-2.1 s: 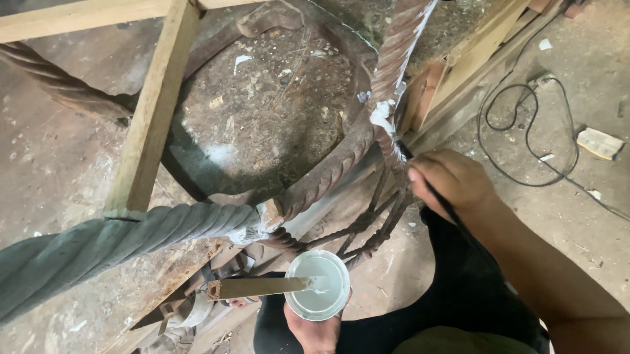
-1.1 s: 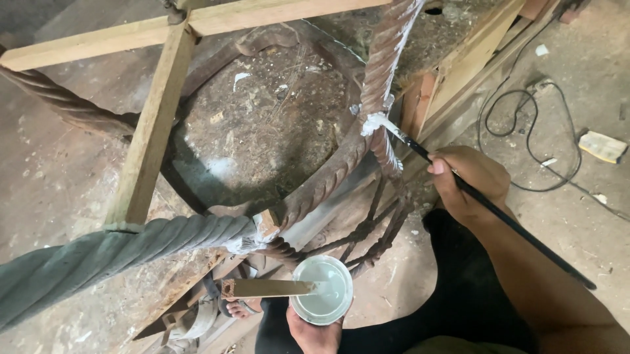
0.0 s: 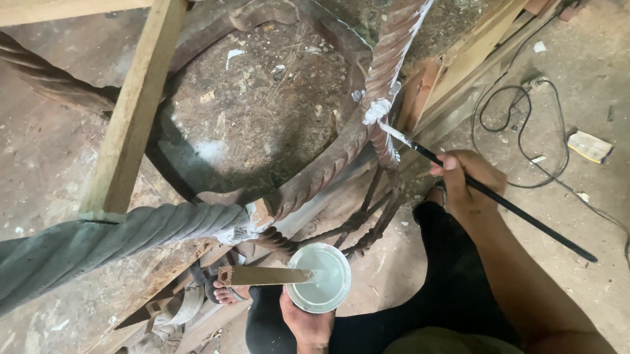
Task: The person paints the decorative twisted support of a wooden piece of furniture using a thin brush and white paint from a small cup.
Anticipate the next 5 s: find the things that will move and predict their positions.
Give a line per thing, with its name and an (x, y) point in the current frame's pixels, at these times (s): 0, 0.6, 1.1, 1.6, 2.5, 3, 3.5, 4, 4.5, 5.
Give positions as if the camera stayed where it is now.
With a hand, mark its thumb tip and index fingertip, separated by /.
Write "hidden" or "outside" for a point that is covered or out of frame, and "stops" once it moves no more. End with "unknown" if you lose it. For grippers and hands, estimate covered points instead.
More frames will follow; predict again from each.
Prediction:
thin black paintbrush: (482, 189) (467, 196) (461, 196) (482, 132) (455, 81) (459, 140) (450, 172) (444, 173) (465, 160) (478, 121)
small white paint cup: (318, 278) (317, 277) (318, 277) (322, 280) (328, 281) (329, 280) (330, 281) (327, 279) (319, 283) (306, 284)
wooden stirring stick: (264, 276) (265, 271) (266, 273) (270, 277) (280, 279) (279, 277) (285, 277) (283, 272) (265, 283) (250, 283)
right hand: (448, 158)/(436, 162) (445, 167)/(430, 169) (433, 161)/(422, 169) (440, 102)/(445, 135) (400, 78)/(423, 111) (415, 113)/(437, 147) (406, 140)/(426, 160) (397, 137)/(418, 160) (400, 120)/(413, 145) (417, 102)/(431, 133)

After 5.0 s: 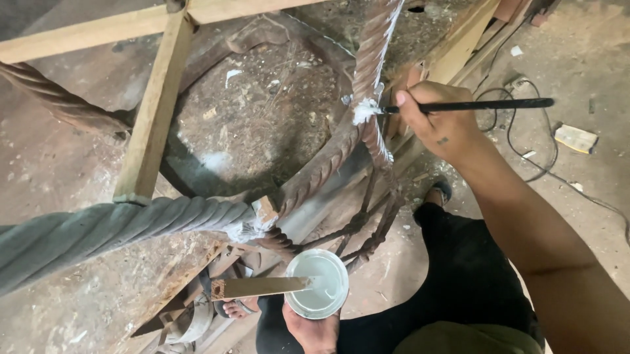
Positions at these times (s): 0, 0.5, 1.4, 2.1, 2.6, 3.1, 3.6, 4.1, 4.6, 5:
thin black paintbrush: (458, 106) (481, 124) (471, 149) (457, 176) (441, 182) (428, 186) (433, 186) (437, 183) (450, 175) (471, 167)
small white paint cup: (316, 284) (320, 278) (328, 270) (332, 269) (333, 267) (333, 268) (338, 268) (339, 269) (340, 269) (344, 267)
wooden stirring stick: (261, 287) (271, 271) (285, 259) (289, 256) (291, 253) (289, 249) (294, 252) (293, 251) (296, 249) (301, 246)
left hand: (292, 291)/(304, 273) (294, 287)/(303, 270) (301, 278)/(312, 260) (305, 275)/(316, 258) (304, 274)/(319, 257) (309, 273)/(316, 255) (309, 274)/(323, 256) stops
right hand: (403, 95)/(419, 123) (436, 104)/(424, 116) (437, 125)/(424, 131) (437, 161)/(428, 159) (424, 171)/(417, 161) (409, 171)/(407, 160) (418, 177)/(415, 167) (425, 178)/(421, 169) (427, 156)/(420, 152) (435, 134)/(424, 132)

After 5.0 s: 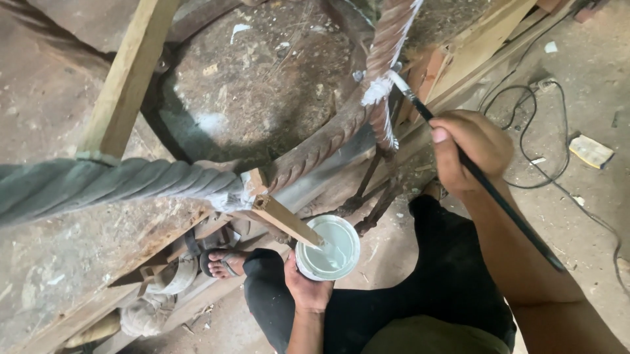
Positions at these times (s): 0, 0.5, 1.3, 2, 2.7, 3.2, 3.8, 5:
thin black paintbrush: (472, 169) (451, 159) (427, 180) (444, 159) (472, 66) (466, 164) (422, 179) (427, 166)
small white paint cup: (328, 248) (330, 249) (323, 253) (324, 254) (321, 254) stops
wooden stirring stick: (287, 222) (292, 220) (281, 225) (281, 226) (277, 228) (275, 224) (263, 228) (269, 224)
right hand: (441, 128)/(430, 123) (414, 121)/(404, 122) (396, 139)/(390, 141) (404, 117)/(401, 135) (424, 68)/(426, 91) (431, 129)/(420, 136) (417, 162)/(407, 153) (417, 157)/(414, 143)

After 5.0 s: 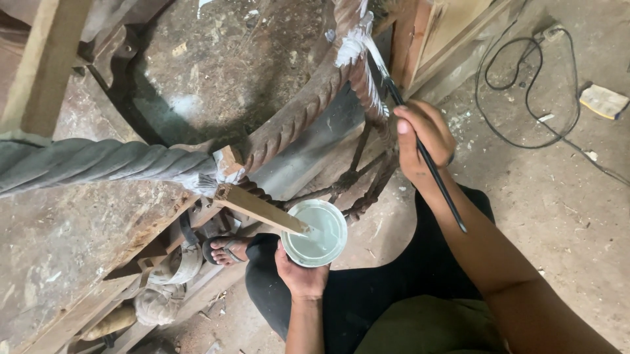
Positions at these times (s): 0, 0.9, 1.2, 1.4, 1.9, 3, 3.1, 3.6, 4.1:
thin black paintbrush: (413, 133) (449, 214) (414, 208) (424, 202) (427, 196) (439, 137) (434, 138) (367, 162) outside
small white paint cup: (314, 233) (332, 232) (330, 233) (326, 231) (313, 230) (294, 257) (291, 260) stops
wooden stirring stick: (260, 209) (293, 202) (293, 199) (285, 201) (265, 207) (239, 245) (234, 249) stops
left hand: (282, 241)/(299, 221) (292, 240)/(312, 222) (289, 241)/(309, 221) (287, 241)/(307, 222) (278, 241)/(290, 231) (262, 265)/(278, 244) (260, 268)/(275, 247) (260, 271)/(275, 251) (259, 271)/(272, 254)
right hand: (402, 123)/(398, 109) (402, 234)/(409, 233) (366, 226)/(377, 230) (377, 214)/(380, 212) (400, 209)/(400, 207) (397, 110)/(388, 111) (393, 108)/(386, 113) (334, 122)/(343, 146) (276, 17)/(323, 23)

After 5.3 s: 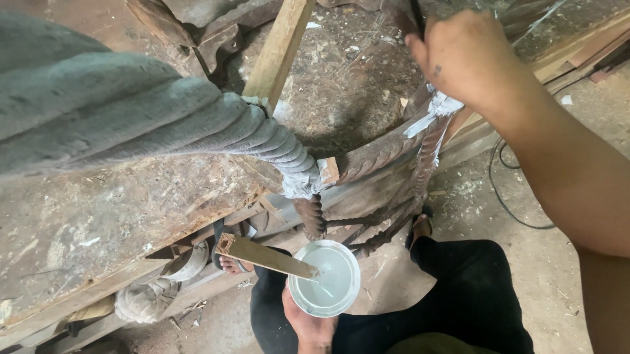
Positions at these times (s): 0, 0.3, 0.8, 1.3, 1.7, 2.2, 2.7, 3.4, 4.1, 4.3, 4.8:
thin black paintbrush: (419, 25) (415, 30) (458, 27) (448, 56) (503, 55) (495, 140) (433, 216) (468, 181) (474, 101) (463, 102) (461, 98)
small white paint cup: (324, 278) (323, 280) (324, 278) (322, 271) (324, 274) (338, 270) (344, 270) (340, 265) (335, 268) (335, 268) (330, 271)
wooden stirring stick: (267, 258) (266, 259) (267, 255) (266, 248) (269, 251) (288, 243) (301, 240) (293, 235) (281, 242) (282, 241) (276, 247)
left hand: (290, 281)/(309, 261) (290, 283)/(308, 265) (291, 278)/(310, 259) (293, 280)/(309, 256) (296, 282)/(310, 256) (299, 273)/(318, 252) (300, 268)/(323, 252) (302, 268)/(319, 256) (300, 268)/(319, 255) (300, 270)/(320, 254) (295, 275)/(315, 258)
right hand: (409, 41)/(443, 56) (400, 49)/(434, 64) (438, 21)/(457, 58) (433, 42)/(427, 67) (485, 43)/(480, 73) (459, 139)/(458, 159) (379, 246)/(385, 255) (436, 199)/(439, 213) (457, 87)/(452, 98) (433, 96)/(431, 111) (427, 94)/(424, 105)

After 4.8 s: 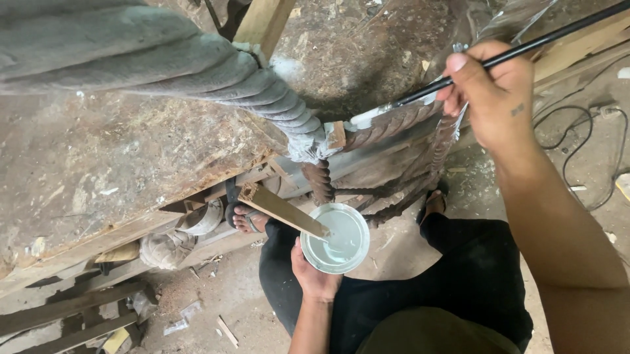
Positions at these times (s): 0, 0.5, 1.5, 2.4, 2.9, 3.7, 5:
thin black paintbrush: (489, 62) (492, 64) (435, 47) (520, 31) (529, 23) (484, 58) (468, 175)
small white paint cup: (335, 239) (335, 240) (332, 239) (338, 239) (334, 240) (336, 236) (345, 231)
wooden stirring stick: (283, 211) (283, 212) (280, 211) (285, 209) (281, 210) (288, 206) (305, 200)
right hand: (450, 57)/(446, 70) (468, 51)/(464, 67) (395, 64)/(405, 79) (487, 27)/(491, 49) (504, 15)/(508, 46) (410, 68)/(412, 88) (418, 191)/(420, 201)

